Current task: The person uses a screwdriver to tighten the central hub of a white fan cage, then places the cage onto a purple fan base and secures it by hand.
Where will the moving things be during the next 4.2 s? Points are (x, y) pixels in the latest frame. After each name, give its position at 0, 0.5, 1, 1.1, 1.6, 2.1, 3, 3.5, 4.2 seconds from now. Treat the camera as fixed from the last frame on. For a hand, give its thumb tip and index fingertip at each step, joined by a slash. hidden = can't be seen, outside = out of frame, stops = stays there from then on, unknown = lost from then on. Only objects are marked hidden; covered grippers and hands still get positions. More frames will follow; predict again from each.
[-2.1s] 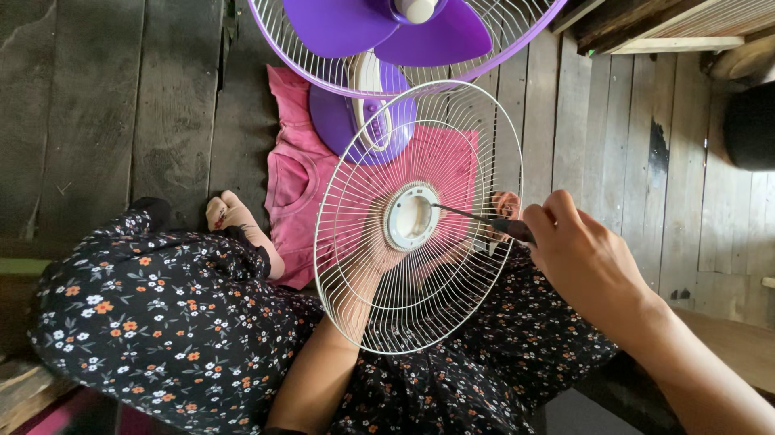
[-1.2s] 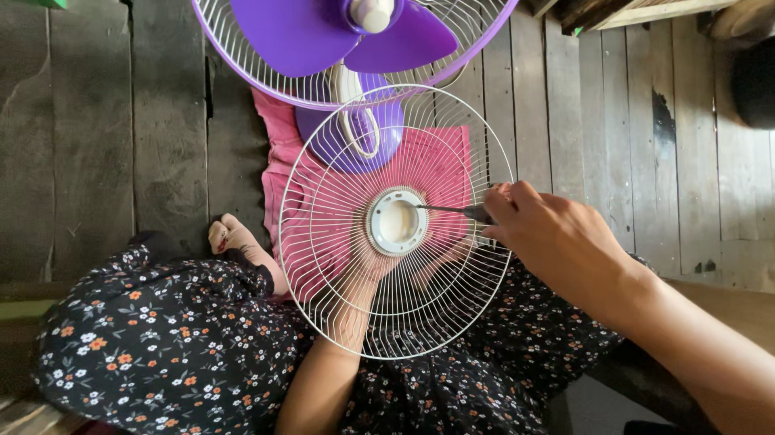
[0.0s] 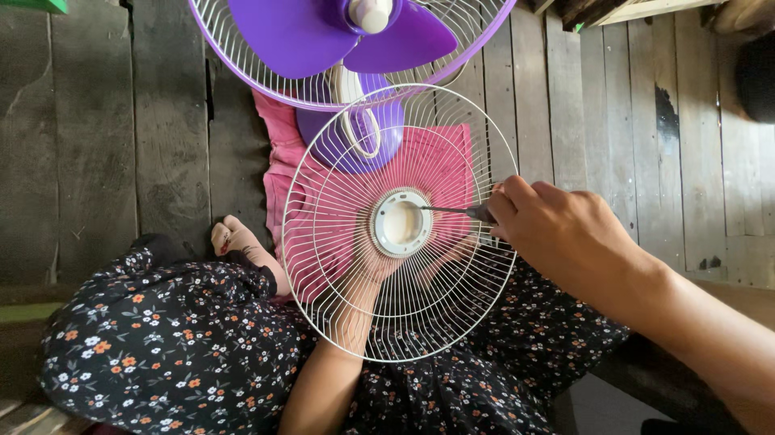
right hand: (502, 229)/(504, 201) (524, 222)/(504, 197) (532, 223)/(504, 190) (517, 226)/(506, 193) (533, 224)/(498, 196) (519, 227)/(504, 196) (536, 230)/(501, 198) (508, 239)/(498, 203) (506, 230)/(505, 223)

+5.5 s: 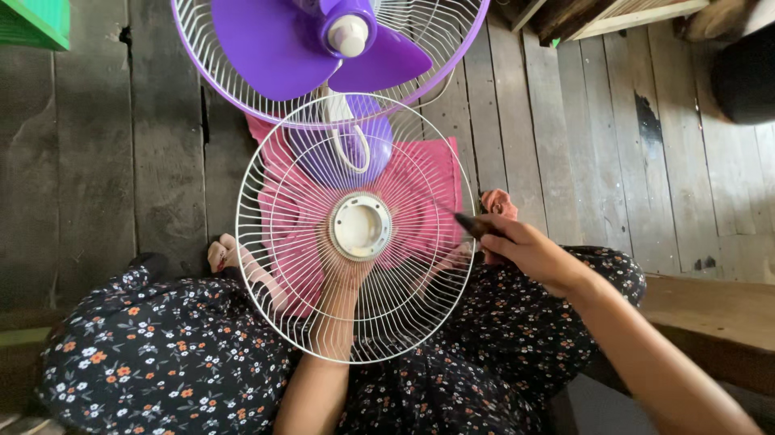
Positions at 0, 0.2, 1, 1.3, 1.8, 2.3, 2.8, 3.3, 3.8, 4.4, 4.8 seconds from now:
white wire fan cage: (360, 226) (351, 222) (347, 223) (361, 226) (357, 229) (351, 229) (353, 236) (355, 233) (364, 229) (376, 232) (382, 232)
black-handled screwdriver: (459, 219) (503, 215) (493, 223) (504, 182) (504, 178) (453, 198) (441, 201) (445, 191) (521, 170) (409, 212) (405, 218)
left hand: (329, 212)/(361, 199) (319, 213)/(351, 198) (309, 213)/(342, 196) (320, 212)/(354, 198) (326, 215)/(358, 202) (324, 216)/(351, 206) (324, 224)/(351, 215) (327, 220)/(354, 210) (332, 217)/(360, 204) (341, 217)/(376, 208) (342, 217)/(379, 209)
right hand: (484, 240)/(473, 226) (483, 234)/(492, 211) (459, 246)/(467, 242) (473, 206)/(484, 206) (477, 180)/(480, 189) (439, 208)/(440, 207) (429, 208)/(435, 208) (435, 198)/(436, 201) (493, 172)/(492, 172) (402, 228)/(410, 224) (401, 229)/(409, 223)

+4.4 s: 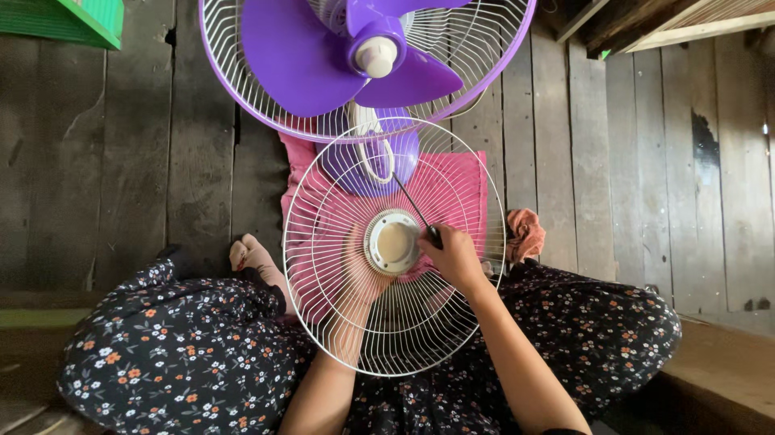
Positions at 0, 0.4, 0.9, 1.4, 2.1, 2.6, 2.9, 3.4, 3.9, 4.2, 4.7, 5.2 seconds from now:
black-handled screwdriver: (427, 226) (423, 232) (430, 232) (424, 239) (425, 239) (427, 236) (427, 235) (466, 220) (482, 249) (477, 247) (474, 248) (468, 244)
left hand: (360, 226)/(395, 219) (361, 227)/(398, 221) (363, 224)/(402, 220) (368, 223)/(406, 222) (373, 225)/(408, 224) (374, 225)/(407, 223) (373, 224)/(405, 222) (367, 221)/(398, 217) (366, 221)/(395, 215) (368, 223)/(396, 216) (370, 221)/(397, 216) (377, 223)/(401, 215)
right hand: (420, 242)/(429, 238) (419, 243)/(428, 238) (425, 243)/(431, 237) (424, 246)/(432, 240) (425, 248)/(430, 238) (424, 245)/(434, 241) (422, 246)/(434, 240) (465, 249)/(471, 222) (497, 262)/(496, 238) (487, 261)/(491, 242) (487, 260)/(488, 241) (499, 252)/(487, 235)

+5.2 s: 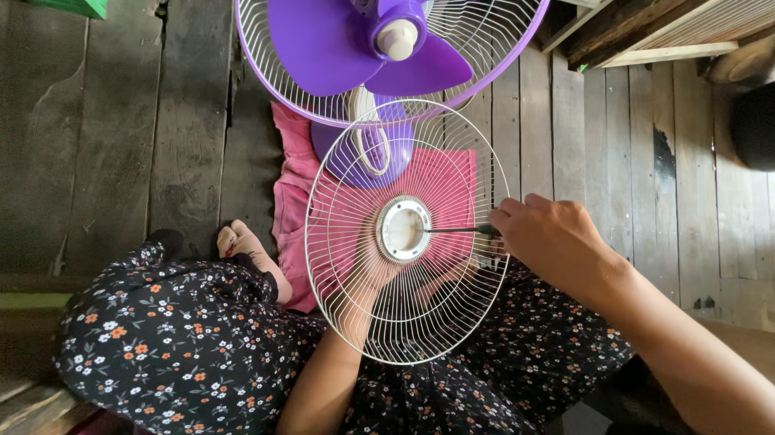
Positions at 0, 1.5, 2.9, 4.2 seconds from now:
right hand: (508, 237)/(498, 220) (522, 237)/(514, 216) (520, 238)/(512, 217) (513, 241)/(510, 229)

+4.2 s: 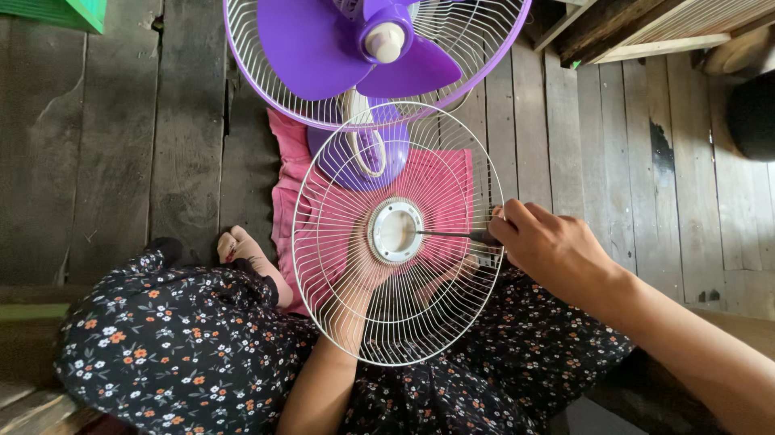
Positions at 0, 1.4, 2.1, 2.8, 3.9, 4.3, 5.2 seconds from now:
right hand: (506, 238)/(502, 226) (508, 255)/(500, 214) (506, 255)/(505, 215) (502, 251)/(493, 227) (523, 250)/(506, 226) (501, 256)/(494, 233) (497, 264)/(504, 230)

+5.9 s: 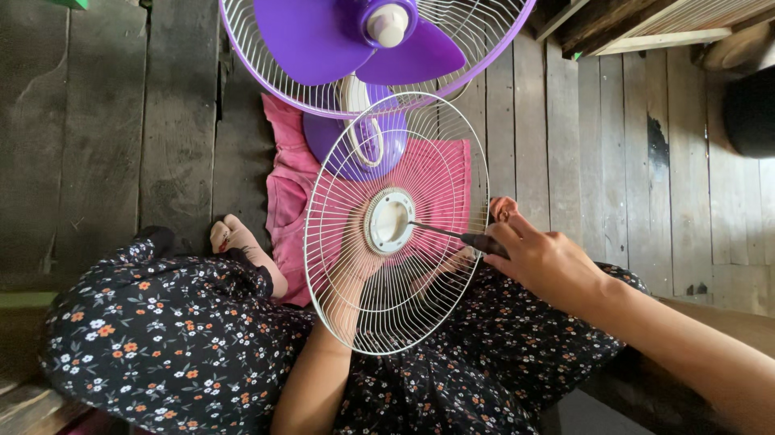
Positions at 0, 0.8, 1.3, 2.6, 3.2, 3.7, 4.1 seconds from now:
white wire fan cage: (391, 221) (392, 225) (391, 227) (379, 227) (370, 229) (379, 224) (380, 214)
black-handled screwdriver: (465, 238) (463, 241) (463, 245) (445, 207) (439, 210) (446, 205) (446, 205)
left hand: (375, 202)/(393, 196) (378, 208)/(394, 199) (385, 212)/(397, 202) (356, 203)/(385, 197) (346, 208)/(377, 206) (357, 200)/(383, 194) (352, 194)/(376, 186)
right hand: (505, 257)/(495, 239) (491, 261)/(488, 244) (480, 259)/(487, 242) (434, 223)/(429, 214) (425, 223)/(423, 209) (483, 178)/(483, 166) (438, 323)/(418, 266)

